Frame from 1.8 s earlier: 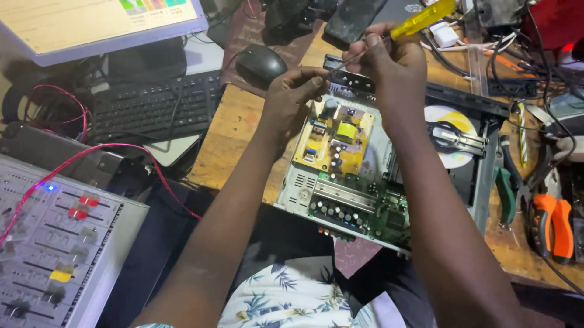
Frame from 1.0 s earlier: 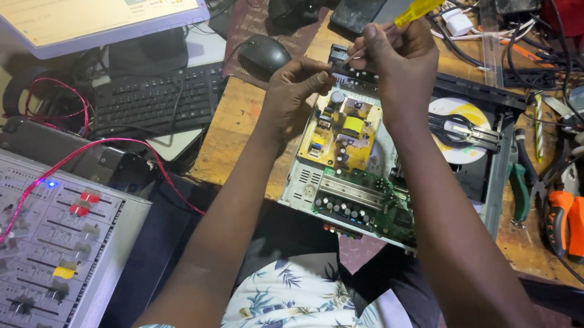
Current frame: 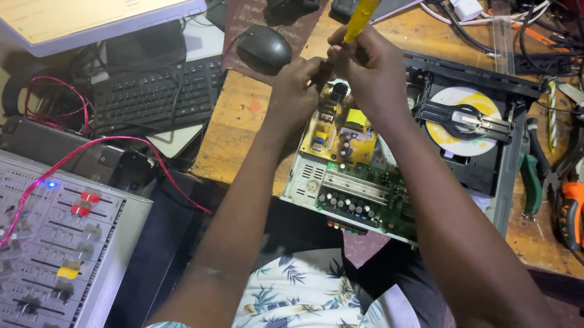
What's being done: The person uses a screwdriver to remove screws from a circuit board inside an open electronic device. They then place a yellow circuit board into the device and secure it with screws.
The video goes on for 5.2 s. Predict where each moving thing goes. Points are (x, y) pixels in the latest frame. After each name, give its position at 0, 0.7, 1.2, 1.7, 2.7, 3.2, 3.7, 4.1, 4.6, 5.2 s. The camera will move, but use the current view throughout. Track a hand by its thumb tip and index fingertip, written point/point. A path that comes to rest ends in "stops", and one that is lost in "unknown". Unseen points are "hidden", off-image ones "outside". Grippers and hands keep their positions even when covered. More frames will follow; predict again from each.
yellow-handled screwdriver: (349, 38) (344, 35) (336, 39) (340, 35) (347, 42) (438, 17) (526, 46) (492, 38) (442, 47) (428, 57)
left hand: (314, 85)/(328, 73) (334, 71)/(334, 70) (323, 83)/(340, 66) (338, 66)/(343, 61) (273, 131)/(278, 120) (283, 108)/(279, 111) (407, 79)/(410, 73) (406, 89)/(408, 74) (391, 91)/(393, 87) (397, 91)/(388, 89)
right hand: (331, 50)/(333, 47) (329, 51)/(347, 64) (326, 57)/(325, 45) (322, 48)/(336, 54) (335, 62)/(330, 57) outside/(423, 2) (496, 42)/(484, 40) (449, 43)/(447, 52) (419, 59)/(411, 60) (401, 70)/(412, 82)

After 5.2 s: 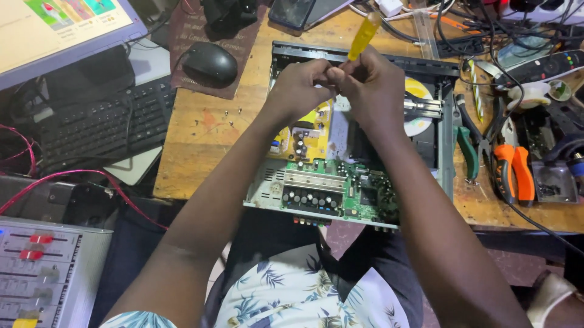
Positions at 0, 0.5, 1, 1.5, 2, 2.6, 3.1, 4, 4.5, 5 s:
yellow-handled screwdriver: (353, 56) (347, 61) (339, 55) (342, 54) (354, 60) (348, 56) (347, 62) (445, 94) (451, 176) (456, 179)
left hand: (336, 89)/(328, 89) (326, 89)/(326, 95) (328, 91)/(324, 99) (331, 92)/(330, 94) (336, 89)/(331, 96) (346, 88)/(334, 99) (345, 86)/(336, 98) (212, 77)/(220, 69) (216, 115)/(216, 117) (357, 175)/(355, 173)
right hand: (333, 71)/(345, 79) (321, 70)/(336, 74) (338, 65)/(339, 72) (328, 70)/(341, 72) (337, 69)/(353, 80) (332, 59)/(344, 35) (333, 57)/(339, 54) (451, 84)/(436, 87) (463, 167)/(480, 156) (464, 174)/(482, 157)

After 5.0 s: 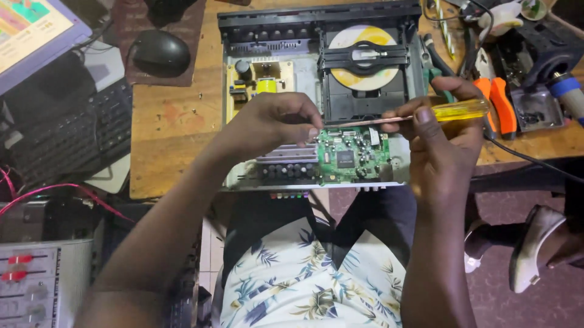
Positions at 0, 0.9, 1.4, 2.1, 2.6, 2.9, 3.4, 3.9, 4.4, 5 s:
yellow-handled screwdriver: (415, 117) (344, 104) (331, 105) (337, 101) (339, 95) (342, 98) (332, 97) (324, 107) (317, 117) (322, 117)
left hand: (318, 134)/(316, 132) (320, 132)/(320, 134) (322, 137)/(322, 136) (335, 122)/(325, 130) (339, 121)/(339, 116) (341, 129)/(339, 119) (331, 122)/(332, 130) (323, 130)/(327, 132) (333, 116)/(333, 127) (307, 137)/(314, 135)
right hand: (420, 109)/(438, 87) (322, 112)/(331, 75) (312, 118)/(315, 86) (319, 110)/(330, 114) (315, 87)/(351, 89) (320, 88)/(352, 97) (340, 119)/(318, 62) (334, 109)/(333, 105) (346, 111)/(331, 99) (327, 119)/(309, 81)

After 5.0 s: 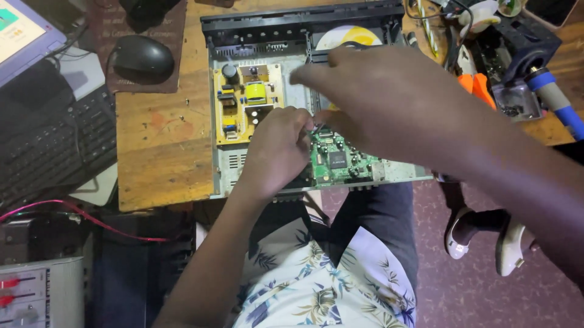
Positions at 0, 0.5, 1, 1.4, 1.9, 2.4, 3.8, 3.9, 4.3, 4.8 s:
yellow-handled screwdriver: (319, 121) (322, 120) (320, 119) (386, 113) (463, 106) (425, 105) (426, 99) stops
left hand: (301, 138)/(308, 136) (300, 138)/(310, 132) (294, 142)/(310, 131) (297, 139)/(302, 141) (303, 134)/(309, 142) (310, 136)/(315, 134) (310, 137)/(312, 137) (310, 138)/(314, 136) (311, 136)/(315, 136) (316, 138)/(318, 138)
right hand: (323, 121)/(303, 84) (336, 112)/(297, 74) (326, 108)/(300, 71) (303, 101)/(323, 90) (493, 115)/(495, 115) (425, 124)/(424, 106) (401, 149)/(378, 134) (402, 148)/(378, 133) (391, 145)/(372, 130) (383, 143)/(370, 125)

